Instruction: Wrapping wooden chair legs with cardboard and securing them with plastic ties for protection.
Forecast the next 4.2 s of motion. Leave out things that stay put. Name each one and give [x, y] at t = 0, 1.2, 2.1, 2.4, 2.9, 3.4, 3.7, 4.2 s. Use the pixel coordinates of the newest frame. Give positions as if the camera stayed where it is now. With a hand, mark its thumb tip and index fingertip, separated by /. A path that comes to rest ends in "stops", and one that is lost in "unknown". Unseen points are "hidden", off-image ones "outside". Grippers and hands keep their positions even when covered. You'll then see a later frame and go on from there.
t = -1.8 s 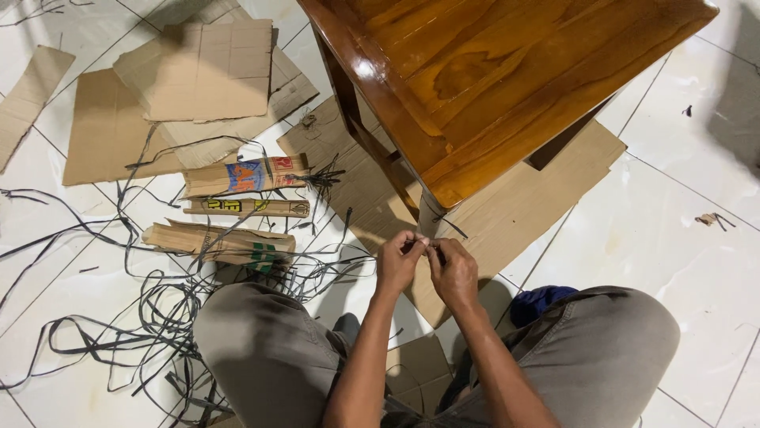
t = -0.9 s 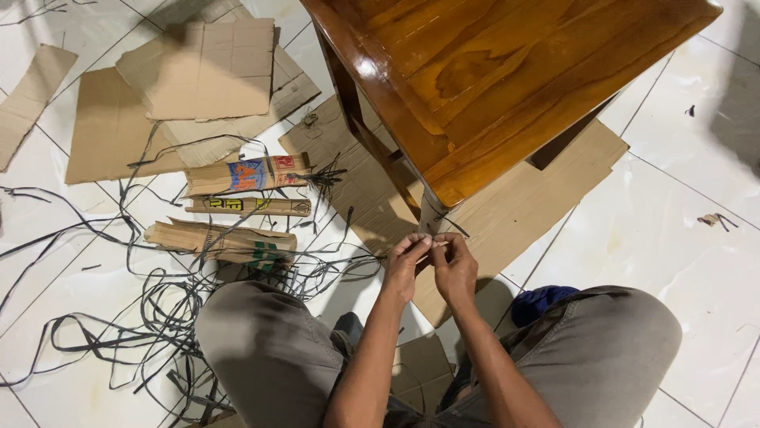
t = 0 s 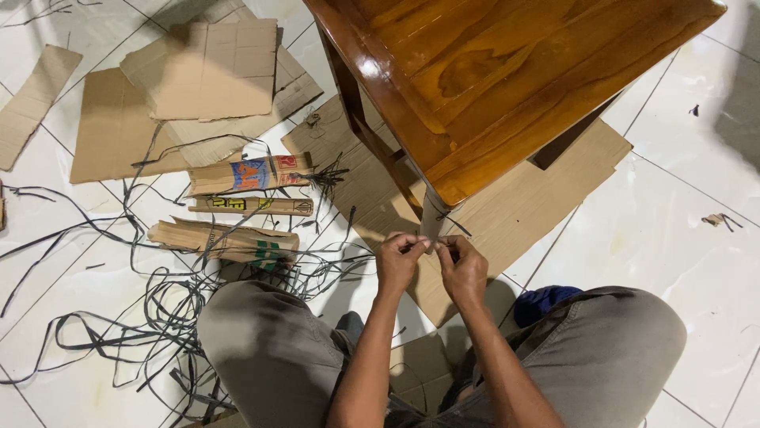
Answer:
left hand: [427, 246]/[422, 242] [415, 231]/[415, 230] [422, 247]/[423, 246] [432, 252]/[432, 250] [439, 250]/[439, 249] [434, 256]/[434, 254] [429, 251]/[432, 251] [425, 254]/[431, 246]
right hand: [439, 247]/[442, 246] [454, 229]/[453, 240] [468, 220]/[464, 230] [462, 232]/[456, 237] [449, 243]/[446, 252] [433, 240]/[434, 243] stops

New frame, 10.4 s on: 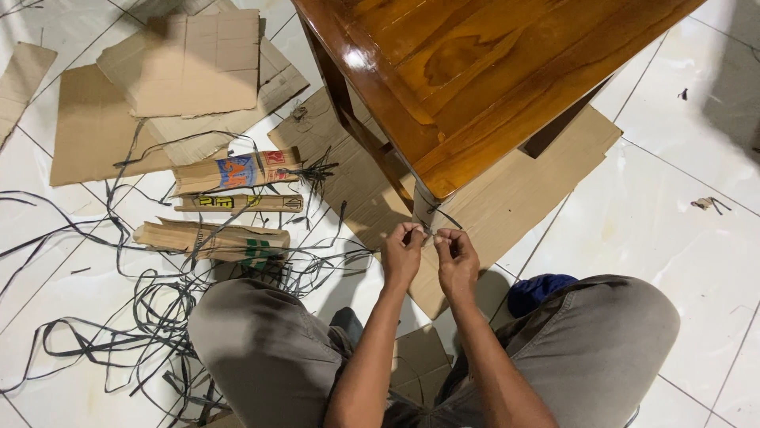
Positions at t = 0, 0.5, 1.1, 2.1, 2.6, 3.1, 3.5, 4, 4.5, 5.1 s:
thin black plastic tie: hidden hidden hidden [390, 258] [408, 259] [427, 257] [449, 264] [451, 248] [425, 248] [427, 253]
left hand: [420, 232]/[424, 232] [414, 229]/[419, 230] [405, 236]/[408, 231] [386, 269]/[381, 259] [404, 268]/[407, 261] [427, 266]/[421, 262] [425, 282]/[429, 278] [412, 258]/[413, 253] [402, 225]/[412, 223] [402, 224]/[407, 220]
right hand: [438, 238]/[439, 233] [444, 239]/[447, 233] [455, 240]/[455, 237] [408, 275]/[410, 274] [416, 267]/[416, 266] [431, 245]/[431, 251] [477, 228]/[472, 226] [491, 190]/[483, 190] [448, 229]/[447, 230] [448, 233]/[446, 231]

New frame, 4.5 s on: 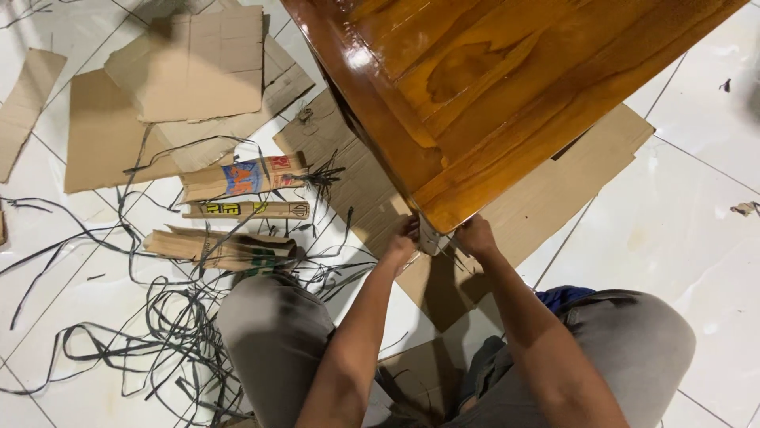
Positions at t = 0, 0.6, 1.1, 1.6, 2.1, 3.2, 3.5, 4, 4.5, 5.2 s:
thin black plastic tie: [435, 247] [437, 251] [434, 244] [430, 253] [427, 263] [428, 257] stops
left hand: [411, 223]/[421, 220] [411, 221]/[417, 217] [414, 244]/[412, 243] [422, 253]/[421, 250] [431, 259]/[429, 257] [427, 266]/[426, 260] [423, 266]/[424, 259] [418, 258]/[423, 257] [426, 254]/[424, 252] [428, 249]/[427, 247]
right hand: [459, 228]/[458, 229] [458, 233]/[457, 230] [463, 231]/[462, 235] [439, 259]/[438, 257] [429, 277]/[425, 275] [429, 258]/[431, 259] [431, 256]/[432, 256] [432, 266]/[428, 259] [430, 259]/[432, 257] [430, 260]/[430, 257]

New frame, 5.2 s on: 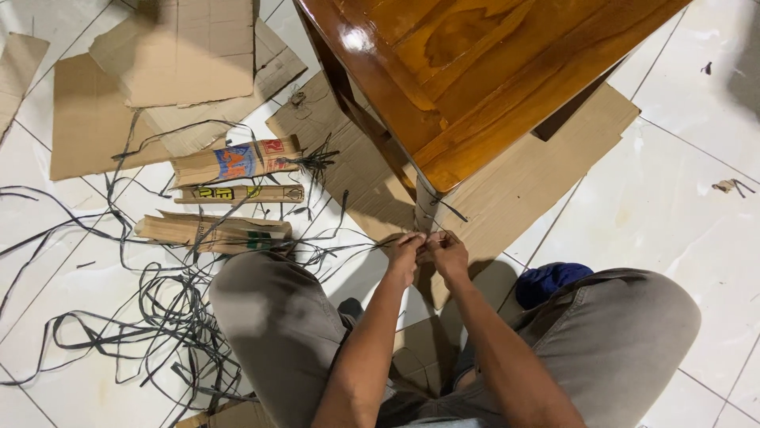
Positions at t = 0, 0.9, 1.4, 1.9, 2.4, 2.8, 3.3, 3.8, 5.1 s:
left hand: [425, 233]/[423, 232] [426, 246]/[426, 234] [419, 238]/[419, 237] [409, 235]/[412, 234] [413, 233]/[411, 231] [409, 230]/[408, 228] [438, 248]/[435, 243] [431, 251]/[429, 244] [422, 242]/[423, 235]
right hand: [427, 243]/[427, 241] [429, 240]/[430, 243] [434, 240]/[435, 239] [443, 245]/[448, 239] [446, 248]/[450, 242] [444, 250]/[449, 242] [431, 254]/[432, 256] [433, 240]/[433, 241] [432, 242]/[432, 241]

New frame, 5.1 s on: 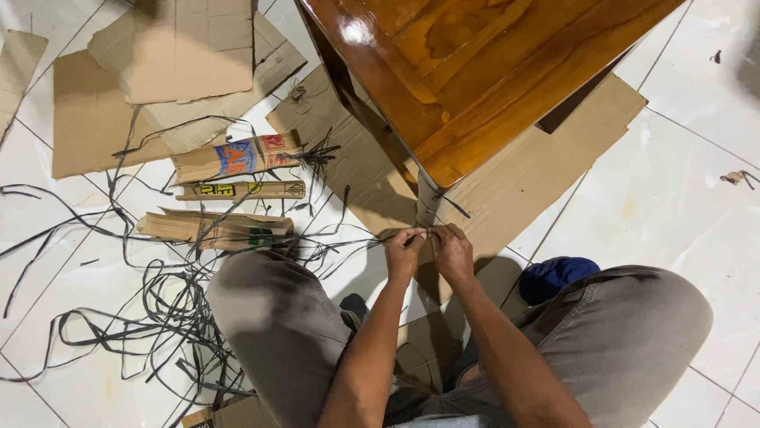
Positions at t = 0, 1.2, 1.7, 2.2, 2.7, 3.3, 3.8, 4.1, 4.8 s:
left hand: [423, 237]/[424, 230] [423, 227]/[423, 230] [423, 226]/[422, 231] [425, 233]/[424, 228] [424, 234]/[425, 229] [415, 224]/[419, 226] [413, 218]/[414, 221] [432, 224]/[430, 224] [423, 226]/[422, 224]

